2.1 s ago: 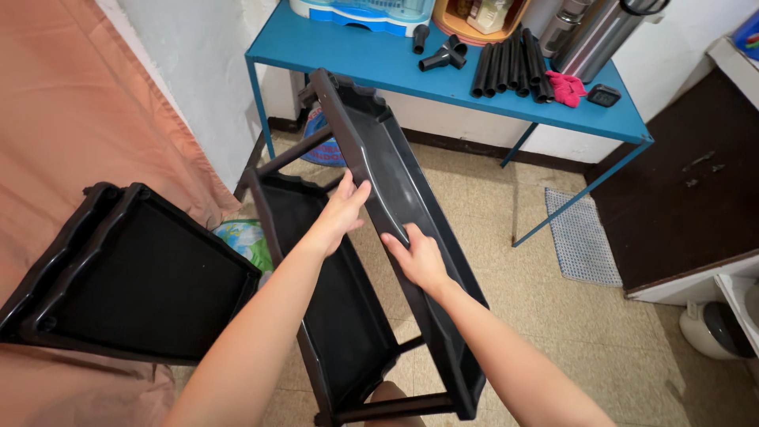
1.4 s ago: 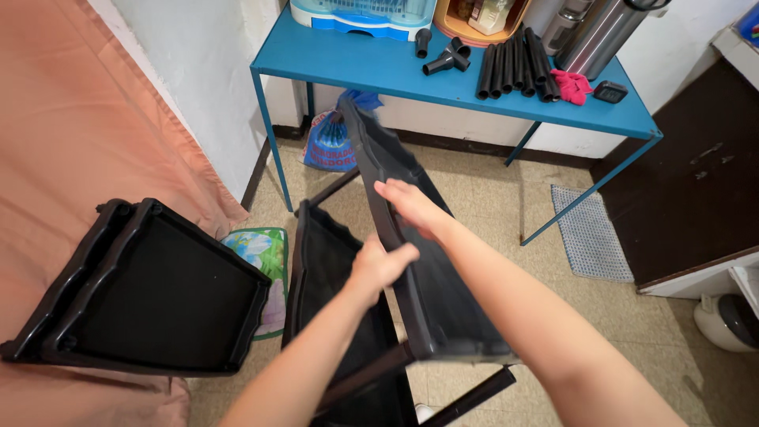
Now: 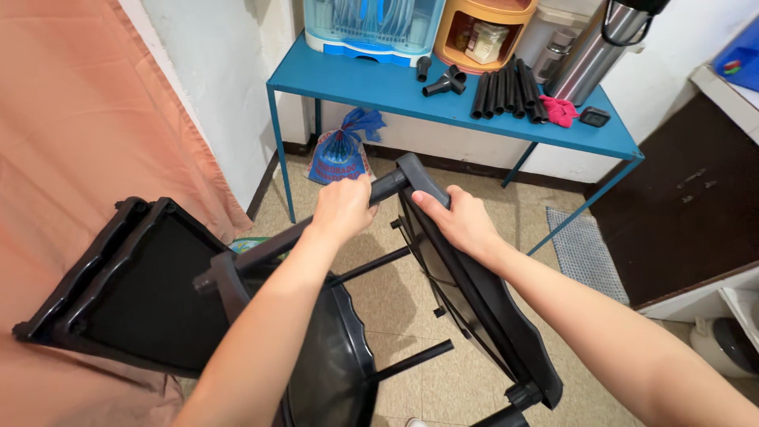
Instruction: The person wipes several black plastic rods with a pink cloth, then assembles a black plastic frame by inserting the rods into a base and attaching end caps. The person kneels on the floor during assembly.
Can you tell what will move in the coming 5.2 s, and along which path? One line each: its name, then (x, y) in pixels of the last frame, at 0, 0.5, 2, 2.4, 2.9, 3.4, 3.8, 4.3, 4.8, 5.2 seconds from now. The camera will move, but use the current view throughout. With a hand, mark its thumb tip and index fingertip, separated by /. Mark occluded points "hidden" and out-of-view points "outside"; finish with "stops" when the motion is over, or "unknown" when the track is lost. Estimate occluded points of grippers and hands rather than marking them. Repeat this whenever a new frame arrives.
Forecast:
black plastic tray: (472, 285) (479, 310) (476, 350) (486, 298) (507, 265) (506, 267) (496, 266) (486, 258) (487, 268) (468, 253)
black plastic base tray with rods: (314, 356) (309, 356) (306, 370) (305, 353) (353, 356) (356, 355) (350, 348) (338, 353) (349, 352) (331, 351)
left hand: (376, 206)/(361, 192) (401, 221)/(401, 209) (424, 251)/(421, 238) (421, 206)/(414, 186) (410, 188)/(405, 178) (424, 206)/(414, 192) (428, 200)/(414, 181) (430, 215)/(422, 208) (413, 199)/(411, 185) (416, 216)/(409, 211)
right hand: (418, 195)/(445, 213) (465, 206)/(477, 225) (476, 220)/(490, 224) (471, 177)/(476, 209) (459, 143)/(478, 170) (478, 159)/(499, 186) (471, 168)/(490, 195) (485, 180)/(492, 199) (461, 177)/(477, 196) (467, 184)/(475, 195)

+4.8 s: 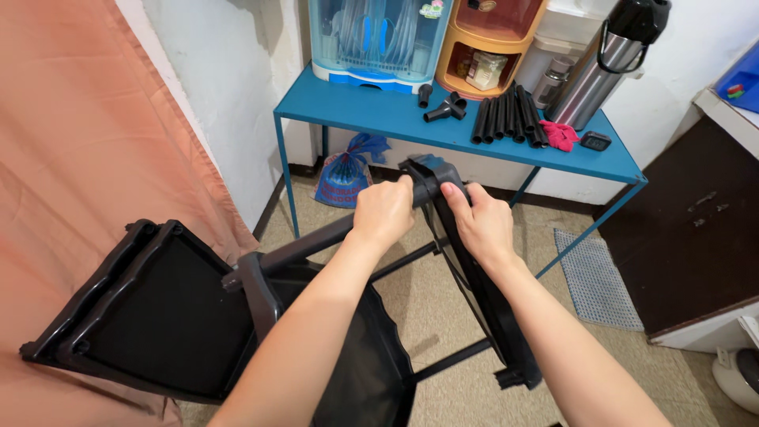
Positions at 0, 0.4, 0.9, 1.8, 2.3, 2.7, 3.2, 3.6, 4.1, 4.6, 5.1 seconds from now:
black plastic tray: (474, 270) (457, 257) (463, 262) (460, 266) (461, 270) (446, 268) (453, 268) (456, 260) (463, 219) (462, 230) (427, 250)
black plastic base tray with rods: (344, 353) (326, 351) (322, 349) (318, 349) (322, 345) (337, 345) (321, 348) (334, 341) (356, 291) (347, 293) (313, 318)
left hand: (405, 206)/(403, 193) (407, 222)/(401, 218) (393, 203)/(382, 172) (381, 217)/(381, 206) (375, 205)/(367, 168) (361, 190)/(344, 171) (371, 196)/(357, 187) (404, 193)/(388, 184) (399, 175)/(401, 169) (400, 182)/(393, 169) (359, 199)/(354, 190)
right hand: (448, 185)/(465, 203) (454, 191)/(463, 203) (432, 171)/(452, 195) (436, 187)/(445, 201) (418, 214)/(442, 212) (387, 217)/(420, 193) (404, 200)/(430, 206) (421, 153)/(438, 185) (432, 141)/(451, 170) (422, 148)/(441, 177) (389, 163)/(414, 192)

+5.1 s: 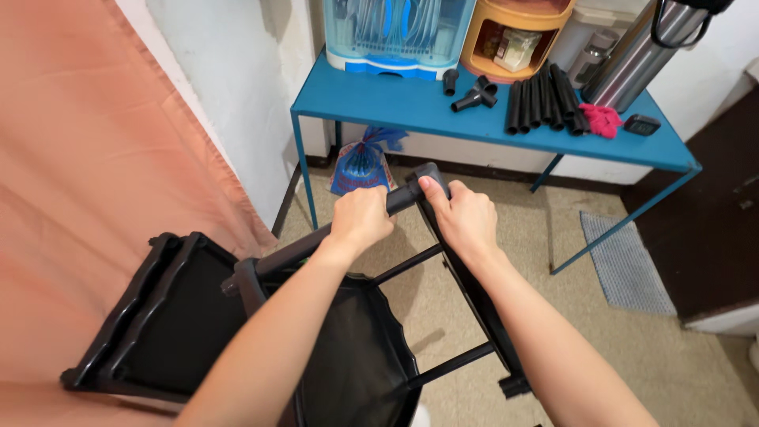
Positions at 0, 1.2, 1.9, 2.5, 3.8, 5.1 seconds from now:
black plastic tray: (468, 279) (434, 299) (433, 313) (445, 307) (442, 313) (432, 316)
black plastic base tray with rods: (342, 353) (292, 379) (303, 383) (294, 384) (290, 382) (302, 382)
left hand: (388, 217)/(381, 206) (365, 239)/(365, 228) (369, 233)/(355, 218) (382, 254)/(376, 246) (384, 236)/(373, 207) (364, 231)/(359, 215)
right hand: (424, 181)/(451, 209) (402, 206)/(432, 234) (391, 204)/(420, 237) (423, 215)/(451, 246) (412, 204)/(437, 239) (390, 202)/(418, 231)

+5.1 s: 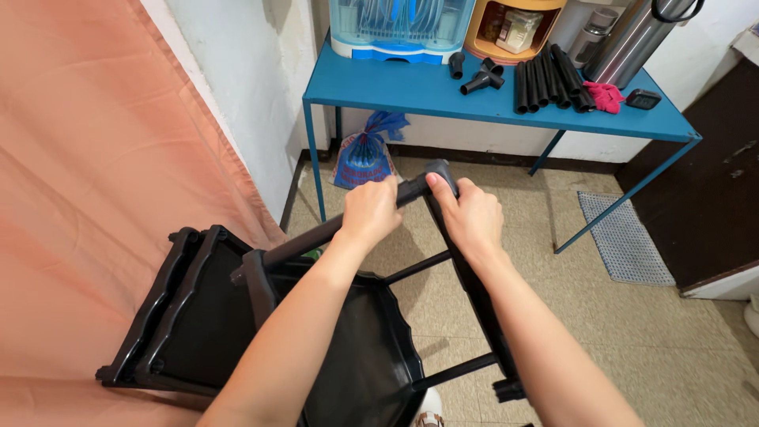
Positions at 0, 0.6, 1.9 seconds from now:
black plastic tray: (474, 282) (479, 266) (490, 297)
black plastic base tray with rods: (350, 356) (334, 352) (340, 350)
left hand: (398, 209)/(392, 193) (408, 212)/(403, 195) (388, 211)/(379, 180)
right hand: (429, 176)/(453, 204) (445, 169)/(467, 198) (498, 197)/(523, 169)

